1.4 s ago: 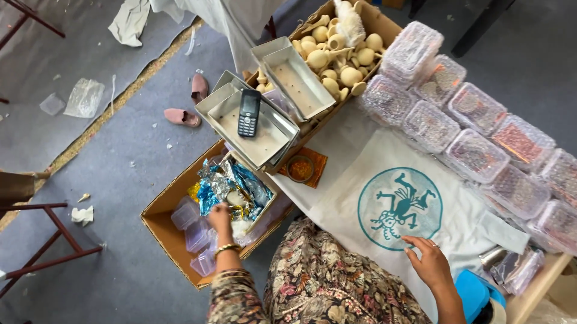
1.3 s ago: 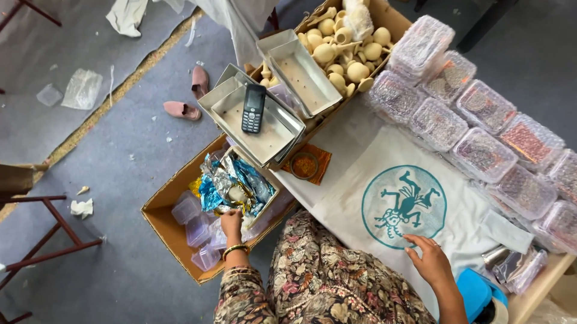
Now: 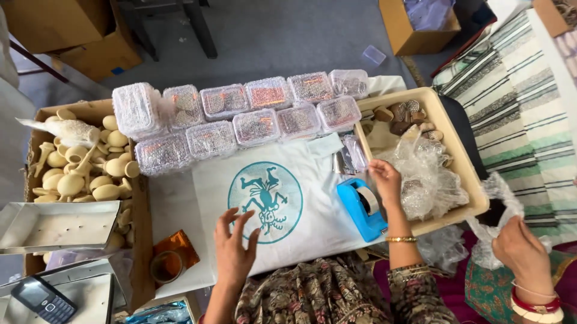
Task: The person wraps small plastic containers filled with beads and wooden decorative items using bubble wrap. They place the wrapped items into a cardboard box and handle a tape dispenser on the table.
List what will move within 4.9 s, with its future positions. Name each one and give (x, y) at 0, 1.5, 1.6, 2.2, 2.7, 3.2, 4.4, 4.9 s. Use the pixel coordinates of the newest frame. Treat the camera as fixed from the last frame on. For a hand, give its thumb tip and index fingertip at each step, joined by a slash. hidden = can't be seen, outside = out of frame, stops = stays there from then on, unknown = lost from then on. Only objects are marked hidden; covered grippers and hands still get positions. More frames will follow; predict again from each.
small pale blue-white cloth: (325, 146) (325, 146) (325, 146) (325, 146) (325, 146) (325, 146) (327, 141) (301, 196)
oval carved wooden printing block: hidden (404, 122) (390, 138) (303, 189) (294, 188) (296, 211) (289, 196) (289, 196)
left hand: (258, 230)/(250, 212) (308, 250)/(305, 237) (306, 237)/(303, 227) (287, 203)/(282, 194) (280, 193)/(288, 180) (240, 268)/(249, 251) (273, 245)/(264, 223) (284, 209)/(282, 198)
right hand: (367, 168)/(368, 162) (387, 134)/(399, 118) (374, 154)/(384, 134) (300, 194)/(302, 180) (303, 190)/(297, 179) (288, 218)/(290, 209) (326, 160)/(326, 155) (306, 202)/(310, 186)

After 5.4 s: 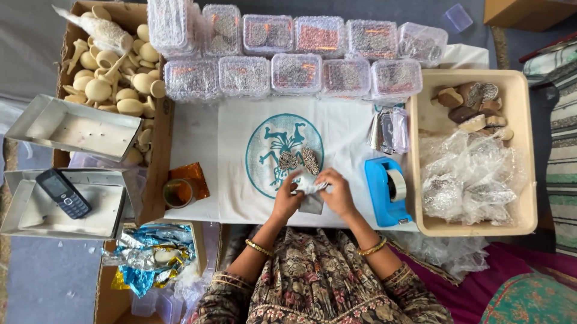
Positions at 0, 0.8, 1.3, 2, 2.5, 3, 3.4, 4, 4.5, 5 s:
small pale blue-white cloth: (309, 184) (315, 163) (315, 179) (317, 162) (320, 157) (323, 167) (324, 171) (324, 170) (321, 177) (313, 193)
oval carved wooden printing block: (310, 160) (306, 157) (309, 161) (306, 169) (315, 172) (313, 160) (302, 160) (321, 186) (313, 171) (309, 162)
left hand: (306, 194)/(301, 171) (306, 167)/(306, 160) (307, 167)/(306, 159) (306, 165)/(311, 157) (307, 163)/(315, 160) (310, 163)/(313, 156) (302, 161)/(296, 148) (329, 197)/(325, 175) (307, 171)/(307, 161) (302, 164)/(306, 155)
right hand: (315, 190)/(315, 179) (319, 170)/(315, 156) (316, 186)/(316, 170) (316, 173)/(315, 158) (319, 162)/(321, 152) (321, 174)/(323, 156) (323, 175)/(320, 163) (321, 171)/(319, 159) (325, 173)/(327, 170) (313, 186)/(315, 183)

